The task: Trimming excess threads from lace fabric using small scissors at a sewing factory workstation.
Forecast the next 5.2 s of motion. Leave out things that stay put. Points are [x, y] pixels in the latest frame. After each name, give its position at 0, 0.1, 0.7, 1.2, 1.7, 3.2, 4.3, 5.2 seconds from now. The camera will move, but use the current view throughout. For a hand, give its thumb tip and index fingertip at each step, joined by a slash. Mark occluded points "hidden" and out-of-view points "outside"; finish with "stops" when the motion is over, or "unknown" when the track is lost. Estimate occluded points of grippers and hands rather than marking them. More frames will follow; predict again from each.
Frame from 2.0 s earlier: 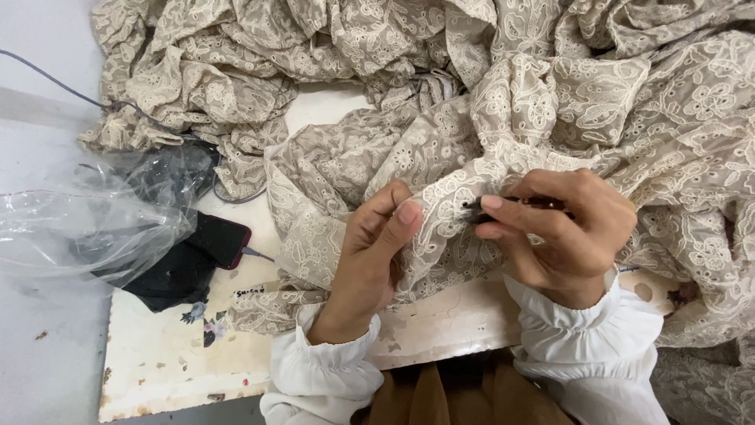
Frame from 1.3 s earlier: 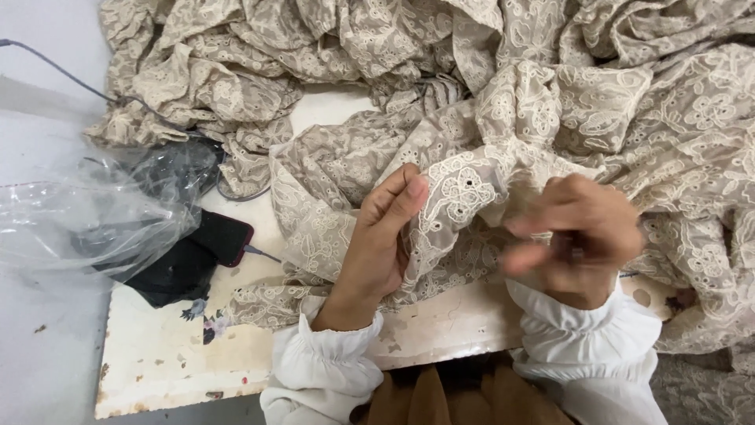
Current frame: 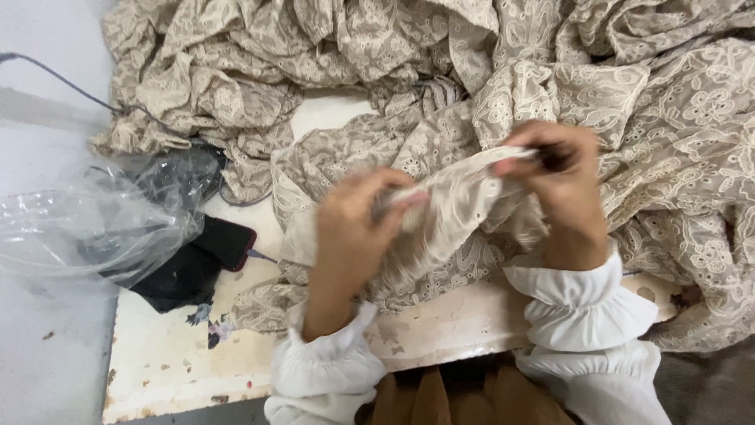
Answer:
small dark thread snips: [552, 155] [584, 153] [582, 163] [519, 215] [566, 186] [486, 225] [451, 215] [680, 131]
beige lace garment: [425, 207] [429, 208] [427, 206] [432, 198] [440, 194] [427, 200] [412, 211] [436, 150]
left hand: [419, 201]/[412, 187] [395, 188]/[389, 181] [344, 172]/[359, 164] [438, 207]/[443, 209] [455, 212]/[461, 216] [434, 200]/[440, 221] [395, 171]/[383, 138] [235, 128]/[230, 80]
right hand: [491, 200]/[491, 173] [524, 159]/[532, 159] [532, 166]/[525, 172] [468, 203]/[477, 187] [528, 202]/[544, 135] [453, 189]/[445, 179] [410, 217]/[403, 206] [670, 96]/[702, 94]

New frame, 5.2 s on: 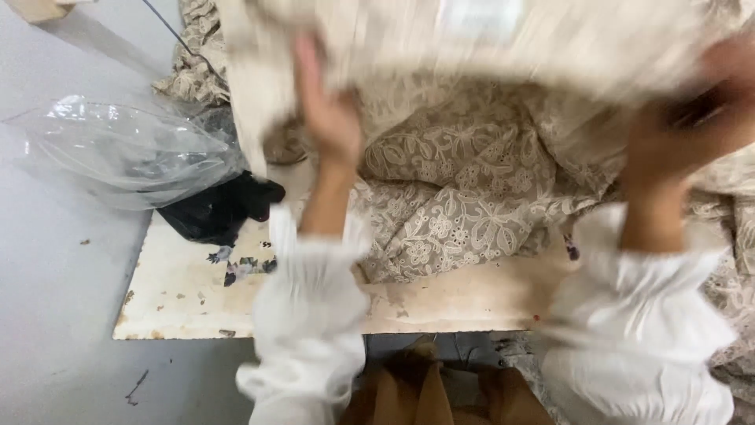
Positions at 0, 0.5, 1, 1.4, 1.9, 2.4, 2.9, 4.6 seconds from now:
small dark thread snips: [694, 111] [513, 276] [470, 277] [473, 284] [497, 282] [462, 283] [468, 283] [471, 314]
beige lace garment: [472, 106] [424, 189] [417, 196] [416, 184] [424, 180] [421, 192] stops
left hand: [304, 60]/[300, 28] [393, 242]/[405, 225] [388, 274]/[409, 264] [397, 271]/[426, 252] [389, 307]/[406, 284] [406, 314]/[404, 287] [416, 307]/[416, 283] [415, 323]/[431, 297]
right hand: [687, 81]/[716, 75] [494, 255]/[500, 251] [432, 267]/[429, 249] [439, 303]/[441, 307] [451, 270]/[446, 272] [441, 302]/[460, 260] [448, 281]/[450, 280] [464, 279]/[459, 280]

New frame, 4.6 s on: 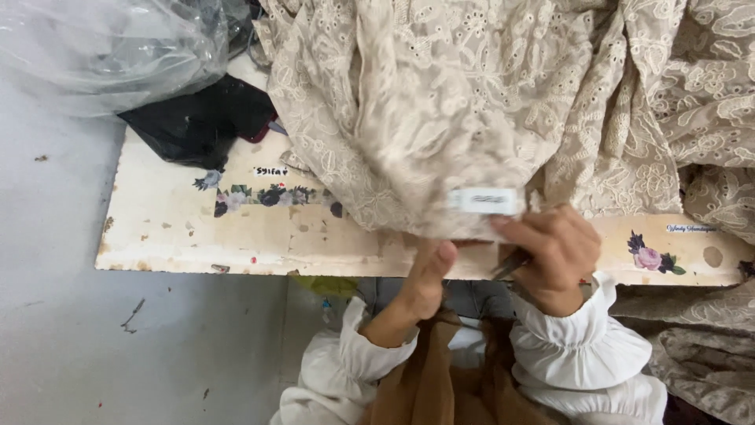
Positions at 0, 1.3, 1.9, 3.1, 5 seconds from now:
small dark thread snips: [512, 262] [542, 227] [563, 321] [570, 240] [604, 152]
beige lace garment: [454, 112] [463, 108] [466, 112] [454, 122] [498, 118]
left hand: [432, 264]/[453, 237] [432, 253]/[447, 200] [446, 257]/[451, 239] [449, 254]/[458, 222] [542, 109]/[522, 63]
right hand: [507, 219]/[500, 220] [507, 233]/[517, 218] [534, 312]/[500, 296] [562, 205]/[571, 211] [595, 151]/[617, 113]

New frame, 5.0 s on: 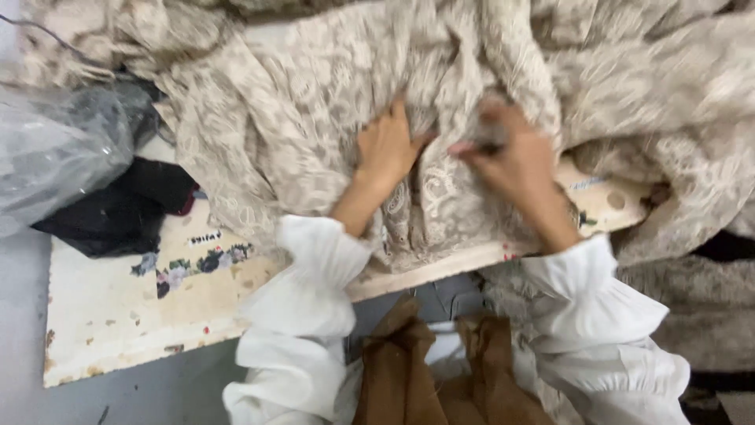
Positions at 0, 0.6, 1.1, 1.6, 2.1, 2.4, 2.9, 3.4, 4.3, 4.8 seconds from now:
small dark thread snips: [487, 146] [439, 10] outside [456, 31] [493, 35] [474, 24] [449, 36] [476, 37] outside [445, 53]
beige lace garment: [395, 142] [361, 84] [359, 74] [373, 89] [367, 87] [361, 87] [349, 73] [359, 93] [366, 97] [351, 102]
left hand: [429, 125]/[401, 91] [313, 20]/[287, 3] [334, 41]/[332, 9] [373, 62]/[363, 7] [390, 58]/[389, 77] [392, 94]/[432, 58] [388, 65]/outside [365, 64]/[358, 38] [339, 71]/[330, 37] [322, 0]/[346, 17]
right hand: [480, 147]/[485, 113] [398, 19]/outside outside [411, 40]/[406, 50] [437, 33]/[434, 49] [427, 14]/[432, 19] [418, 46]/[413, 52] [444, 41]/[436, 40] outside [405, 54]/[401, 38]

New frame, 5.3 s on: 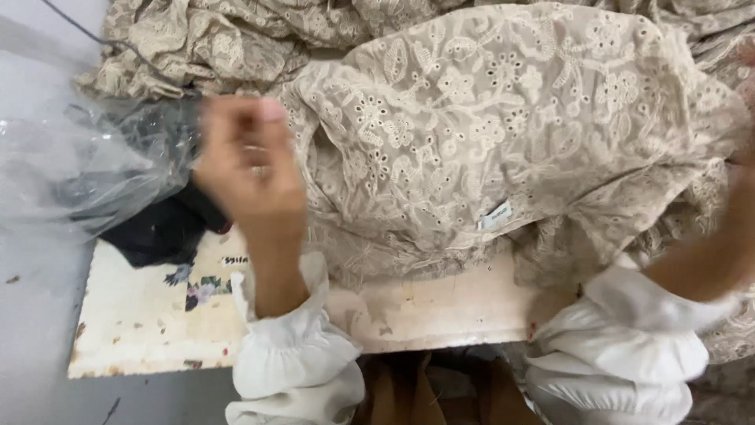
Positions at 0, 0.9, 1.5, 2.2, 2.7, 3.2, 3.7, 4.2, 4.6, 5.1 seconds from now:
small dark thread snips: [559, 127] [636, 75] [561, 137] [499, 198] [556, 175] [558, 130] [543, 157] [557, 138] [594, 146] [535, 145]
beige lace garment: [484, 148] [496, 152] [490, 154] [493, 156] [494, 157] [496, 157] [499, 157] [494, 156] [498, 163] [488, 160]
left hand: [276, 108]/[278, 125] [407, 111]/[384, 79] [367, 98]/[386, 82] [429, 143]/[432, 148] [439, 167]/[453, 174] [426, 168]/[488, 126] [431, 159]/[486, 115] [456, 156]/[462, 146] [465, 153]/[469, 156] [455, 144]/[460, 147]
right hand: [704, 98]/[672, 65] [569, 48]/[570, 48] [513, 107]/[506, 112] [459, 158]/[470, 140] [512, 132]/[516, 132] [544, 131]/[542, 99] [504, 151]/[499, 156] [500, 132]/[500, 121] [555, 119]/[544, 147] [508, 148]/[523, 125]

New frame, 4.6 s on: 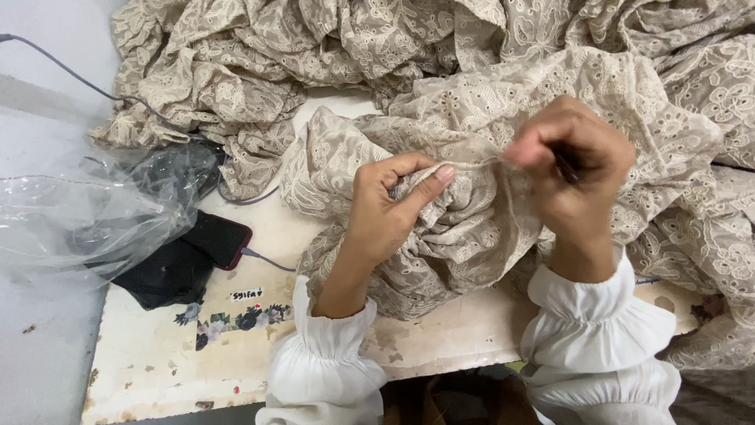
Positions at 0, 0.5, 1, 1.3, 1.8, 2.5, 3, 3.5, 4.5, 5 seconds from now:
small dark thread snips: [566, 163] [512, 166] [516, 168] [510, 162] [552, 134] [485, 166] [624, 145] [750, 176] [511, 228] outside
beige lace garment: [484, 183] [473, 181] [470, 181] [469, 179] [471, 189] [452, 181] [475, 189] [338, 197] [332, 190] [353, 192]
left hand: [449, 177]/[453, 180] [438, 171]/[443, 173] [445, 175]/[450, 175] [446, 173]/[450, 171] [317, 138]/[311, 141] [315, 124]/[347, 125] [449, 205]/[454, 192] [420, 316]/[412, 327] [113, 148]/[97, 132] outside
right hand: [528, 141]/[521, 167] [486, 171]/[500, 148] [494, 170]/[502, 151] [489, 162]/[499, 149] [525, 131]/[510, 134] [465, 188]/[453, 161] [568, 132]/[558, 127] [704, 125]/[693, 102] [458, 263]/[505, 258] [711, 156]/[743, 138]

